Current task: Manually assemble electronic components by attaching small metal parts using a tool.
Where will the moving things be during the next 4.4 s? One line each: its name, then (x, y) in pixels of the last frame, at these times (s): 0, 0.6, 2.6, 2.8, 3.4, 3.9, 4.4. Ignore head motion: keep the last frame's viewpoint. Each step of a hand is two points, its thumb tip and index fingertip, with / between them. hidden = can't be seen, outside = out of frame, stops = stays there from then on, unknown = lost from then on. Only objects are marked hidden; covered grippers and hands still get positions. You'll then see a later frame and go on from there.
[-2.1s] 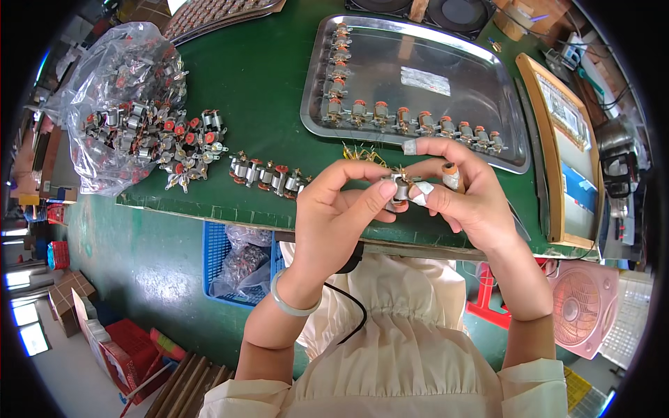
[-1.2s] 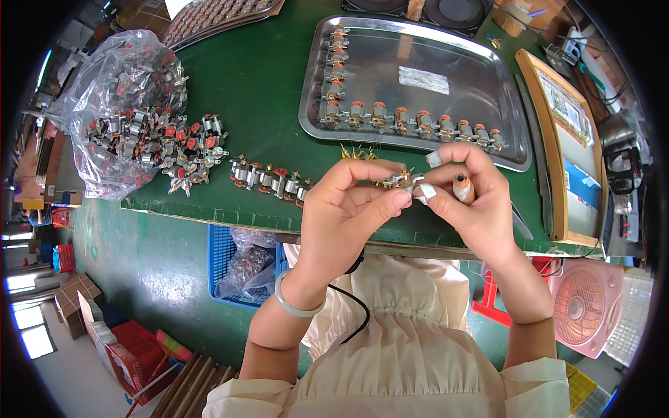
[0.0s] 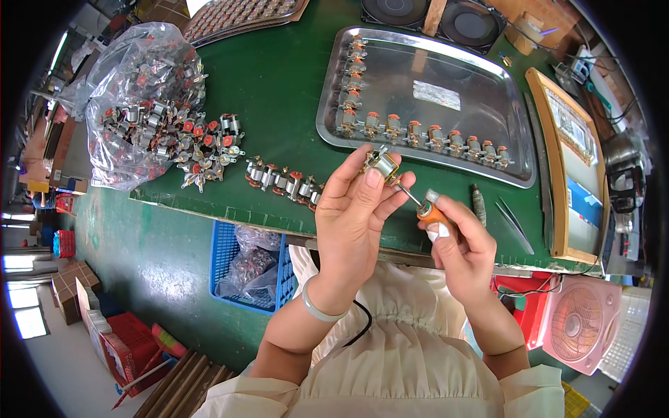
orange-handled screwdriver: (432, 215) (431, 211) (444, 217) (434, 223) (436, 231) (497, 217) (473, 187)
small metal motor assembly with orange cap: (383, 167) (380, 167) (389, 172) (388, 172) (390, 178) (420, 203) (426, 220)
left hand: (370, 174)/(368, 145) (371, 178)/(362, 144) (379, 185)/(366, 150) (379, 186)/(369, 152) (380, 191)/(370, 155) (410, 214)/(413, 184) (418, 231)/(425, 206)
right hand: (436, 230)/(440, 194) (446, 218)/(435, 188) (470, 219)/(448, 211) (456, 213)/(434, 231) (450, 196)/(427, 237) (498, 218)/(503, 188) (470, 195)/(488, 138)

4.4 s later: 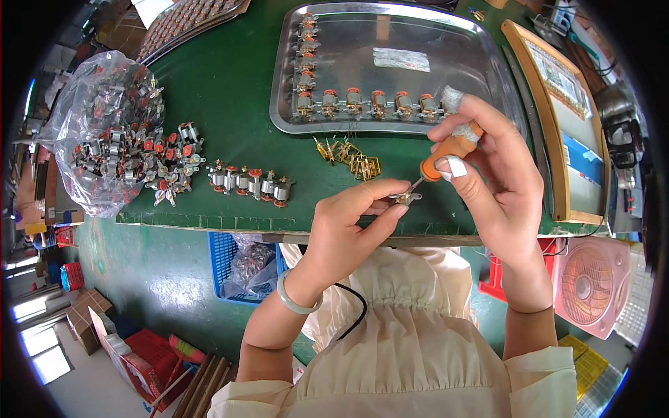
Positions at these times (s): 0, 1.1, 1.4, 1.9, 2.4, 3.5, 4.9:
orange-handled screwdriver: (444, 157) (450, 145) (435, 156) (433, 148) (455, 160) (491, 188) (426, 201)
small metal motor assembly with orange cap: (403, 199) (407, 196) (404, 197) (403, 198) (408, 197) (412, 194) (362, 143)
left hand: (396, 211)/(400, 183) (400, 210)/(401, 184) (400, 209)/(401, 185) (399, 209)/(400, 184) (400, 210)/(403, 182) (386, 180)/(407, 162) (350, 155)/(345, 123)
right hand: (443, 166)/(455, 96) (437, 149)/(446, 92) (450, 138)/(442, 94) (452, 149)/(435, 96) (454, 131)/(476, 145) (456, 178)/(447, 167) (422, 212)/(421, 181)

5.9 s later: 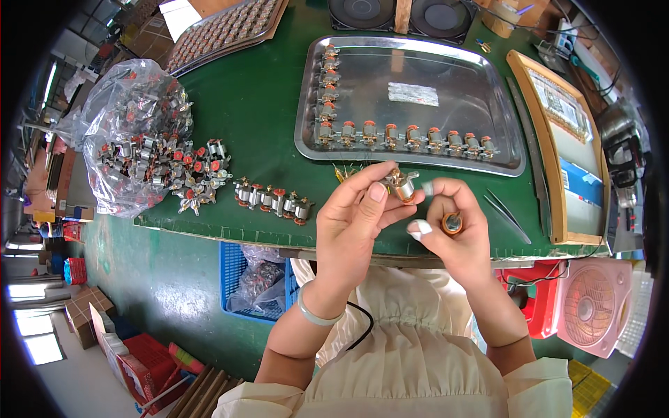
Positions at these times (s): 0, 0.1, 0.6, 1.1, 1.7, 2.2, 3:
orange-handled screwdriver: (452, 224) (447, 226) (457, 219) (454, 227) (463, 220) (519, 213) (481, 233)
small metal motor assembly with orange cap: (400, 185) (399, 189) (407, 195) (408, 194) (413, 202) (395, 183) (407, 191)
metal tweezers: (508, 217) (508, 217) (508, 217) (508, 217) (508, 217) (501, 195) (432, 215)
left hand: (378, 187)/(388, 163) (379, 186)/(390, 169) (390, 196)/(391, 185) (393, 198)/(390, 190) (396, 204)/(394, 192) (380, 187)/(385, 183) (406, 211)/(392, 187)
right hand: (414, 228)/(426, 194) (408, 221)/(423, 189) (420, 214)/(411, 203) (418, 219)/(417, 199) (432, 217)/(426, 207) (500, 211)/(509, 199) (439, 231)/(440, 215)

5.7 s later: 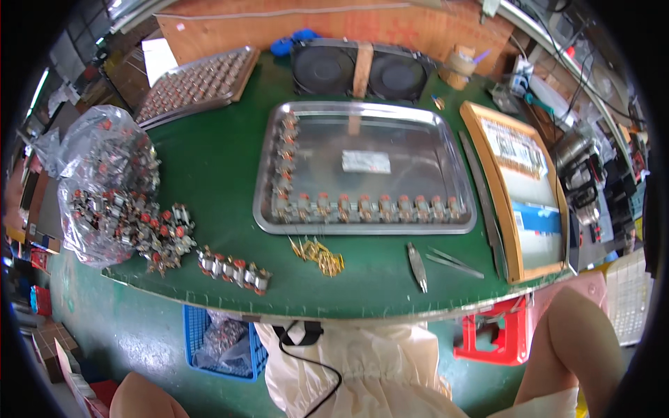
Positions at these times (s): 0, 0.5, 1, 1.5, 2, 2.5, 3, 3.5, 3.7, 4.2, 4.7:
orange-handled screwdriver: hidden hidden (341, 308) (276, 268) (305, 317) (331, 304) (376, 272) (383, 263) (374, 268) (389, 263) (386, 269)
small metal motor assembly with orange cap: (261, 282) (261, 282) (261, 282) (272, 273) (257, 297) (298, 281) (260, 268) (304, 273) (312, 270) (320, 270) (320, 270)

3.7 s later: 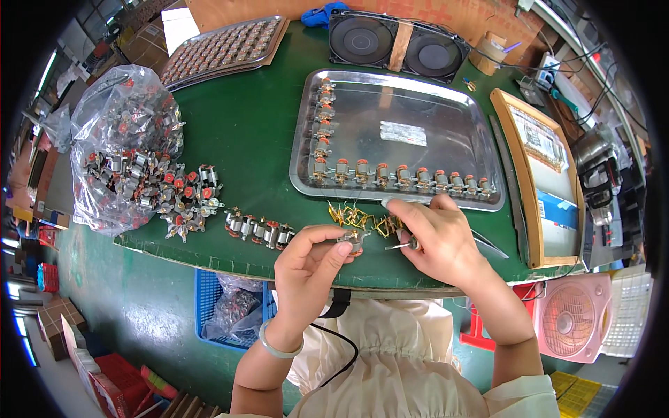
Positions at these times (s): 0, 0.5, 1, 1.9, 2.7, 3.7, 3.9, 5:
orange-handled screwdriver: (413, 243) (429, 239) (423, 245) (457, 254) (443, 236) (418, 271) (413, 264) (401, 259)
small metal motor assembly with orange cap: (352, 242) (360, 243) (360, 243) (379, 238) (394, 245) (361, 224) (361, 219) (351, 225)
small brass frame clip: hidden hidden (398, 227) (433, 225) (406, 245) (369, 234) (370, 230) (361, 228)
left hand: (346, 248)/(344, 231) (352, 248)/(349, 233) (351, 246)/(351, 234) (373, 241)/(373, 232) (388, 247)/(387, 232) (359, 235)/(355, 206) (352, 227)/(349, 200) (346, 238)/(330, 205)
right hand: (410, 236)/(395, 204) (418, 237)/(409, 198) (417, 238)/(403, 206) (442, 238)/(441, 206) (415, 250)/(405, 210) (415, 280)/(418, 255) (410, 279)/(412, 248) (422, 251)/(394, 259)

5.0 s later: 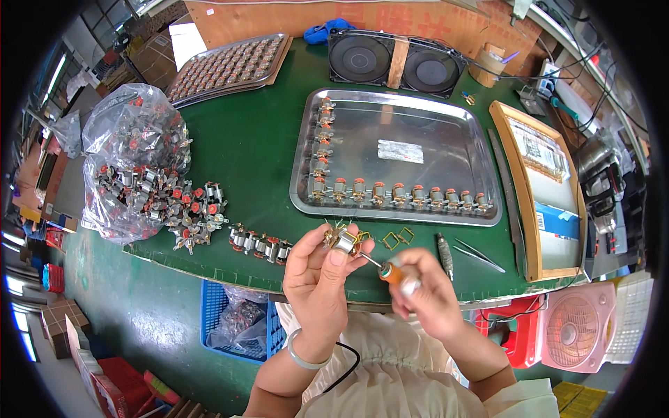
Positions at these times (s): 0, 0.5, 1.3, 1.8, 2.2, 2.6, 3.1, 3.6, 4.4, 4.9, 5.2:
orange-handled screwdriver: (393, 274) (395, 281) (420, 228) (410, 226) (411, 222) (409, 223) (411, 226) (407, 224) (443, 215) (448, 255) (454, 260)
small metal motor assembly with orange cap: (344, 241) (361, 251) (382, 264) (381, 265) (381, 263) (380, 264) (383, 263) (380, 262) (378, 259) (388, 271) (394, 271)
small brass frame clip: (352, 245) hidden hidden hidden hidden hidden hidden hidden hidden (381, 274) (386, 274)
right hand: (412, 266)/(387, 274) (405, 256)/(387, 286) (418, 240)/(428, 185) (420, 234)/(410, 188) (421, 227)/(412, 193) (420, 229)/(409, 189) (411, 223)/(410, 183) (414, 226)/(408, 186) (422, 228)/(435, 216) (414, 257)/(406, 245) (420, 260)/(415, 249)

